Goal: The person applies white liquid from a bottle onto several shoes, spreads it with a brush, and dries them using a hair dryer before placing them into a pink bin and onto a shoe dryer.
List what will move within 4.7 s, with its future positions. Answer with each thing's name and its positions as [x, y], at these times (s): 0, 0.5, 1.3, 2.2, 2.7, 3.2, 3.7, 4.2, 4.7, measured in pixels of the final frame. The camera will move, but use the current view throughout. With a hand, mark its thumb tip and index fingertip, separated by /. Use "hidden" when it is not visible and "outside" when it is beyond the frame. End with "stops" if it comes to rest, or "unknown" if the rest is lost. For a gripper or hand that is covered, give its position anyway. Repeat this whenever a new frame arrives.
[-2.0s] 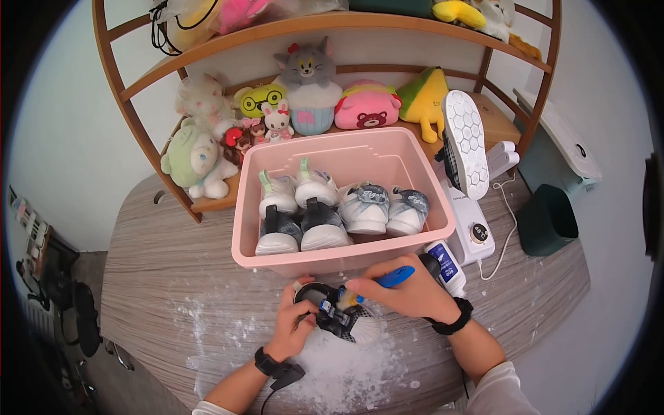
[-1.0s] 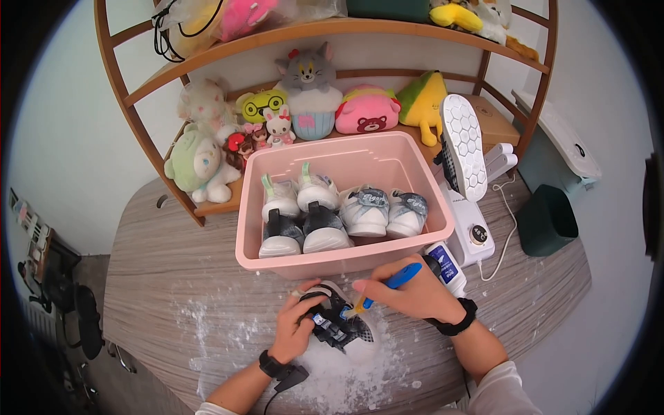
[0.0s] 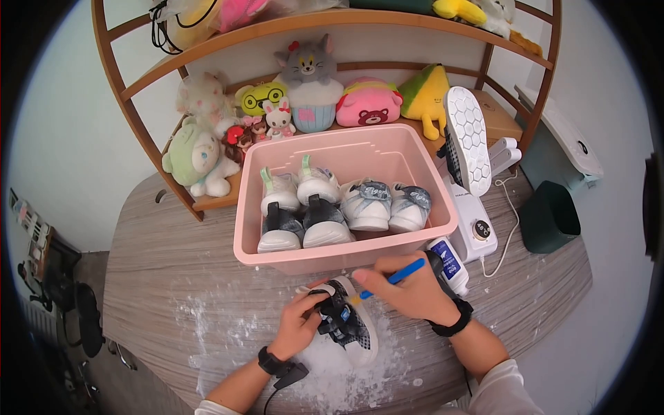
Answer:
black checkered sneaker with white sole: [344, 320] [345, 322] [345, 321] [344, 318] [369, 299] [376, 300] [373, 317] [370, 329] [373, 329]
blue-handled brush: [381, 284] [367, 293] [362, 287] [382, 316] [365, 331] [369, 335] [468, 314] [483, 306] [476, 301]
left hand: [313, 314]/[328, 295] [314, 315]/[327, 297] [315, 308]/[326, 294] [314, 308]/[325, 294] [303, 314]/[313, 303] [359, 359]/[364, 318] [356, 358]/[358, 312] [356, 345]/[351, 311] [377, 336]/[369, 303]
right hand: [354, 285]/[376, 295] [345, 287]/[360, 295] [342, 288]/[346, 288] [354, 332]/[384, 325] [348, 350]/[391, 334] [351, 354]/[383, 337] [446, 329]/[459, 317] [488, 312]/[483, 303] [481, 300]/[480, 288]

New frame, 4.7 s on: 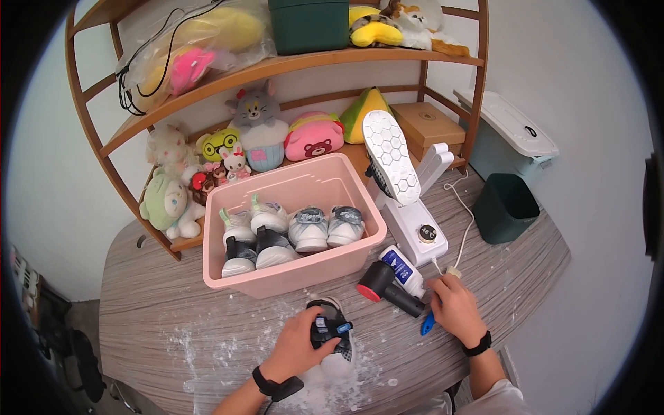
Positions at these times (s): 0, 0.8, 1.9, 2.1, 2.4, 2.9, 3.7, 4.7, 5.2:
black checkered sneaker with white sole: [332, 335] [305, 334] [304, 338] [303, 339] [302, 338] [301, 337] [303, 338] [307, 339] [310, 338]
white bottle with blue label: [402, 271] [396, 272] [363, 291] [322, 291] [311, 281] [311, 295] stops
left hand: [337, 341]/[324, 313] [309, 334]/[308, 336] [305, 336]/[300, 340] [305, 337]/[301, 340] [305, 338]/[301, 340] [305, 337]/[300, 340] [306, 337]/[298, 340] [309, 338]/[298, 342] [312, 338]/[302, 340]
right hand: [436, 297]/[431, 286] [403, 291]/[409, 264] [339, 315]/[343, 291] [301, 313]/[303, 301] [292, 305]/[293, 282] [292, 309]/[292, 283] [295, 293]/[303, 279] [288, 292]/[294, 282] [293, 298]/[298, 286]

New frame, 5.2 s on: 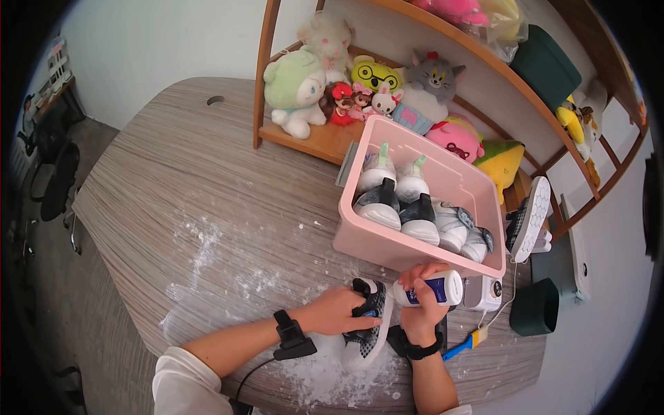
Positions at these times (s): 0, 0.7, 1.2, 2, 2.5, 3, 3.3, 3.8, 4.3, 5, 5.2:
black checkered sneaker with white sole: [368, 322] [368, 322] [368, 323] [372, 323] [370, 323] [372, 291] [377, 305] [391, 301] [377, 313] [365, 317] [364, 334]
white bottle with blue label: [427, 289] [426, 312] [428, 329] [418, 374] [351, 414] [407, 383] [436, 360] [449, 354] [449, 346] [410, 355] [443, 339]
left hand: [374, 324]/[355, 318] [374, 324]/[357, 317] [378, 324]/[353, 318] [380, 323]/[352, 320] [379, 323]/[348, 319] [371, 311]/[367, 294] [357, 325]/[369, 318] [366, 328]/[384, 321] [365, 331]/[367, 331] [357, 307]/[371, 284] [354, 320]/[380, 306]
right hand: [416, 284]/[427, 275] [413, 307]/[424, 296] [404, 324]/[419, 313] [389, 368]/[406, 355] [337, 403]/[342, 402] [382, 370]/[395, 361] [428, 361]/[442, 342] [452, 356]/[455, 336] [466, 347]/[455, 326] [376, 356]/[386, 335] [422, 329]/[429, 315]

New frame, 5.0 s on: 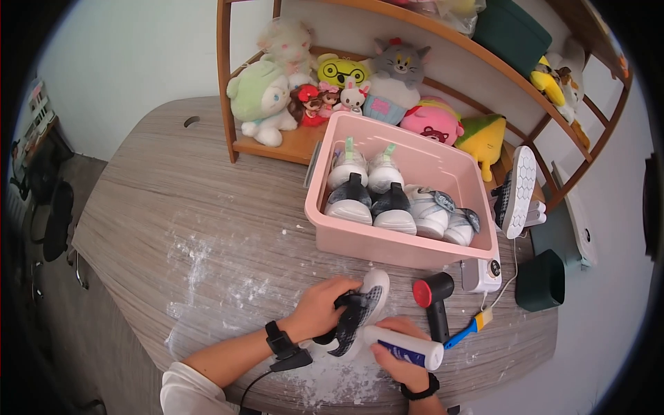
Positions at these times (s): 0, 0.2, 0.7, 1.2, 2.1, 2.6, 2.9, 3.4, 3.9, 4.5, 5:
black checkered sneaker with white sole: [356, 313] [358, 330] [359, 335] [354, 317] stops
white bottle with blue label: [403, 348] [437, 328] [442, 321] [406, 348] [384, 370] [378, 385] [382, 386] [432, 335] [475, 304] [460, 296] [458, 283]
left hand: [347, 305]/[357, 280] [347, 318]/[370, 301] [345, 322]/[374, 307] [340, 309]/[363, 288] [341, 304]/[358, 284] [341, 306]/[359, 284] [341, 305]/[359, 284] [349, 305]/[359, 284] [345, 304]/[355, 285] [349, 306]/[357, 286] [353, 307]/[357, 280]
right hand: [369, 352]/[376, 330] [413, 320]/[420, 305] [406, 315]/[416, 299] [372, 343]/[383, 321] [352, 364]/[353, 341] [355, 378]/[344, 359] [360, 375]/[344, 359] [395, 330]/[405, 316] [458, 317]/[467, 321] [453, 311]/[464, 310] [440, 311]/[466, 294]

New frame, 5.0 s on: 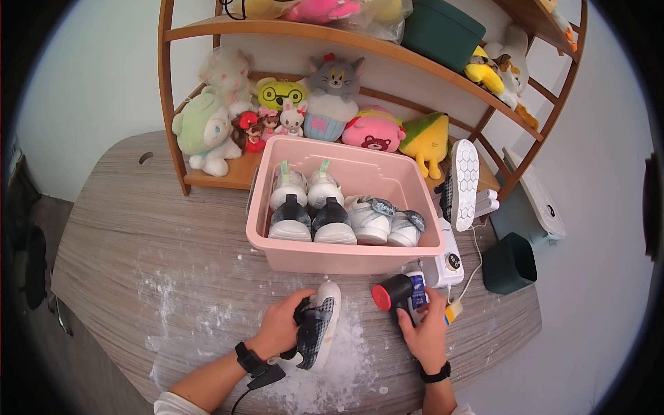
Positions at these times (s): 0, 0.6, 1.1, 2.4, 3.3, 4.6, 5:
black and red hair dryer: [396, 298] [392, 300] [374, 302] [371, 284] [358, 315] [344, 346] [340, 367]
left hand: [314, 320]/[313, 293] [313, 319]/[314, 291] [311, 319]/[312, 293] [312, 326]/[325, 297] [298, 326]/[317, 288] [298, 322]/[313, 291] [303, 322]/[313, 293]
right hand: [402, 311]/[425, 291] [381, 310]/[405, 276] [362, 327]/[363, 277] [362, 308]/[361, 280] [348, 341]/[359, 304] [352, 350]/[358, 338] [352, 367]/[352, 355]

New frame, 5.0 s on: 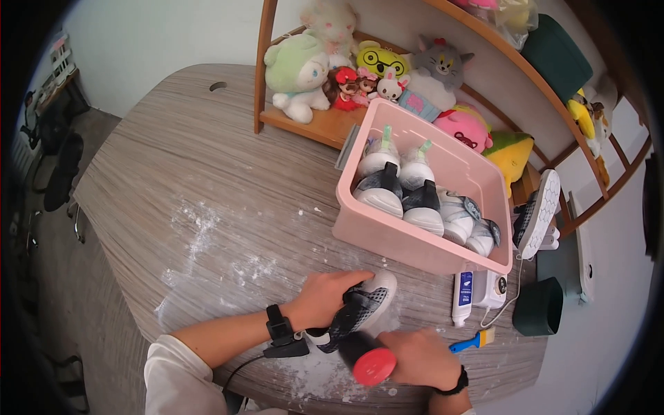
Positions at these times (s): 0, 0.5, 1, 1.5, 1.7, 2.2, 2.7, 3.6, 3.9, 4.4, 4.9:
black checkered sneaker with white sole: [355, 311] [357, 314] [353, 312] [356, 307] [356, 305] [355, 307] [358, 310] [367, 298] [355, 280] [358, 287] [360, 301]
black and red hair dryer: [367, 358] [340, 378] [386, 333] [341, 383] [349, 384] [378, 339] [416, 303] [431, 331] [428, 321] [447, 320] [422, 344]
left hand: [347, 301]/[371, 274] [339, 300]/[371, 274] [344, 301]/[370, 275] [345, 296]/[368, 269] [342, 293]/[368, 268] [346, 297]/[370, 271] [354, 298]/[374, 268] [355, 307]/[372, 282] [358, 292]/[361, 260] [344, 280]/[351, 260] [351, 293]/[357, 278]
right hand: [384, 363]/[388, 351] [352, 383]/[362, 367] [398, 338]/[406, 329] [363, 383]/[361, 366] [371, 381]/[369, 365] [394, 341]/[398, 332] [412, 316]/[427, 301] [425, 348]/[430, 327] [417, 344]/[429, 319] [427, 352]/[447, 314] [423, 364]/[436, 338]

